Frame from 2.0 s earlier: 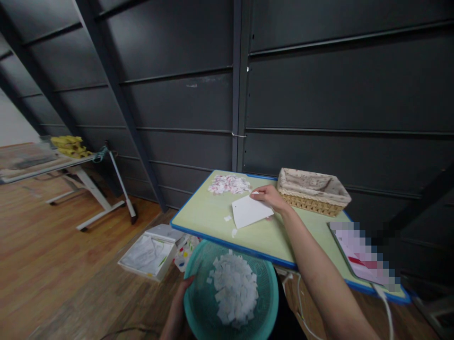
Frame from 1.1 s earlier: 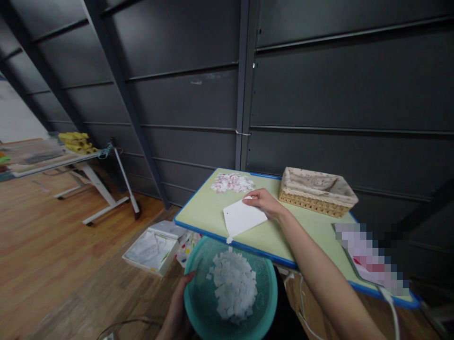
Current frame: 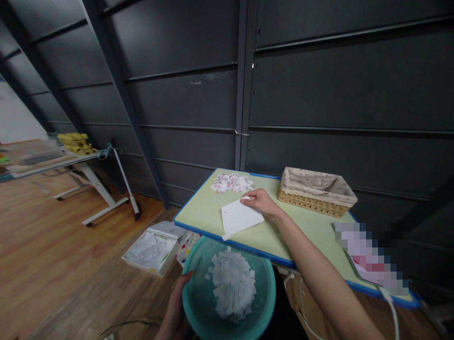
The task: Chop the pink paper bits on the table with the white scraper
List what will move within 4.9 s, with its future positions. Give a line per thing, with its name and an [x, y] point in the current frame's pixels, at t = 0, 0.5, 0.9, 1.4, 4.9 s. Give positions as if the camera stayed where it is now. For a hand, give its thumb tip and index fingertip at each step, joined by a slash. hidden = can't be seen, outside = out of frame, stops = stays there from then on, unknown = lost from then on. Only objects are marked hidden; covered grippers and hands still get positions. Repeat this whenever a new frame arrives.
white plastic scraper: [241, 216] [240, 217] [241, 228] [241, 239] [257, 188]
left hand: [195, 273]/[196, 262] [198, 273]/[202, 268] stops
right hand: [241, 202]/[241, 204] [242, 205]/[241, 210] [250, 223]/[245, 225] [255, 242]/[247, 240] [262, 181]/[261, 183]

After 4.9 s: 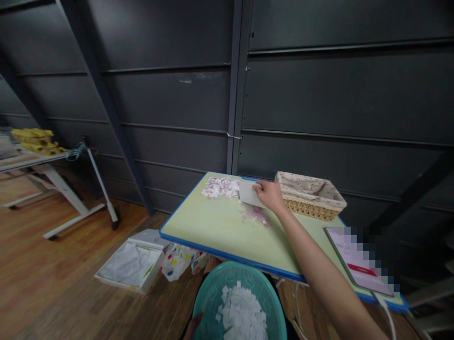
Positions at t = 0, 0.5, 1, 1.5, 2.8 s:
white plastic scraper: [250, 194] [248, 194] [237, 209] [233, 227] [251, 189]
teal basin of white paper scraps: hidden hidden [228, 301] [217, 296] hidden
small white paper scrap: hidden hidden [221, 222] [216, 251] hidden
right hand: [256, 186]/[254, 188] [253, 187]/[251, 188] [240, 198]/[239, 200] [235, 214]/[234, 215] [258, 185]/[257, 181]

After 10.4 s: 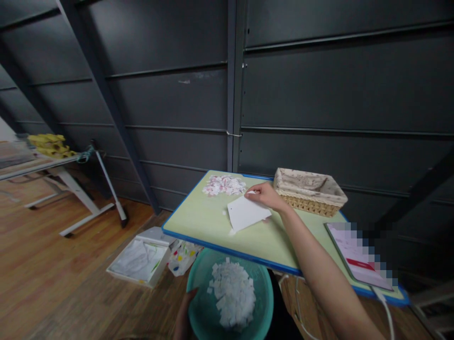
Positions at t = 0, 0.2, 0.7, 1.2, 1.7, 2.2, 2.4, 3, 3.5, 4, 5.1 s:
white plastic scraper: [248, 212] [247, 213] [241, 198] [232, 221] [250, 204] [245, 213] [240, 220] [255, 183] [254, 186] [252, 187] [250, 189]
teal basin of white paper scraps: [230, 295] [225, 292] [219, 289] [218, 288] [219, 289] [222, 291] [222, 291] [222, 291] [224, 293] stops
small white paper scrap: [225, 212] [225, 212] [225, 212] [215, 240] hidden hidden hidden hidden hidden hidden hidden
small white paper scrap: hidden hidden [232, 221] [232, 221] [232, 220] [229, 234] [225, 243] hidden hidden hidden hidden
left hand: [196, 286]/[204, 277] [195, 285]/[202, 280] [188, 284]/[190, 284] [187, 281]/[192, 274] [188, 283]/[191, 282] [191, 282]/[196, 276] [191, 282]/[198, 275] [192, 282]/[195, 278] [196, 285]/[196, 278] [197, 286]/[196, 282] [197, 287]/[195, 283]
right hand: [248, 196]/[246, 199] [246, 197]/[245, 201] [246, 187]/[245, 188] [232, 205]/[231, 208] [253, 190]/[250, 192] [245, 199]/[243, 201] [238, 205]/[239, 208] [262, 174]/[263, 179] [259, 182]/[259, 181] [257, 182]/[256, 182] [255, 183]/[254, 184]

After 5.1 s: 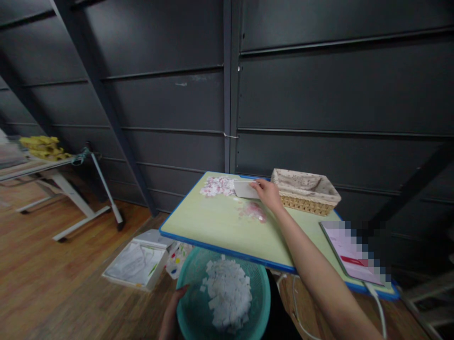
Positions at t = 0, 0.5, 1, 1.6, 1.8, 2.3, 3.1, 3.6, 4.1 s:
white plastic scraper: [247, 190] [246, 192] [240, 193] [244, 195] [243, 195] [240, 200] [234, 205] [227, 222] [252, 183]
small white paper scrap: [236, 199] [234, 204] [226, 207] [225, 208] [227, 208] [222, 213] [218, 218] hidden hidden
right hand: [252, 183]/[250, 184] [250, 184]/[249, 186] [247, 185]/[245, 187] [248, 184]/[248, 187] [247, 185]/[247, 188] [243, 188]/[243, 192] [237, 192]/[238, 196] [228, 207]/[231, 210] [265, 173]/[265, 178]

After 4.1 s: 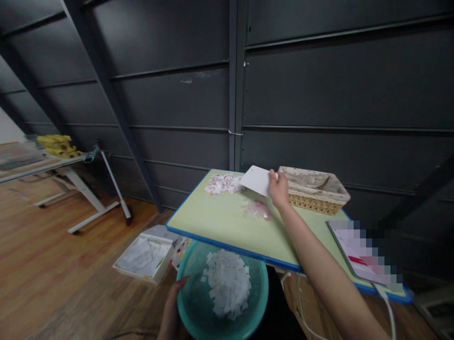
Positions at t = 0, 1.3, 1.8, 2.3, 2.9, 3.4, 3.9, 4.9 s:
white plastic scraper: [257, 180] [252, 187] [256, 186] [254, 187] [252, 189] [250, 188] [245, 192] [237, 198]
right hand: [271, 171]/[270, 176] [258, 185]/[256, 183] [263, 183]/[262, 181] [260, 183]/[259, 182] [258, 185]/[257, 183] [255, 185]/[254, 184] [251, 190]/[249, 188] [242, 195]/[241, 196]

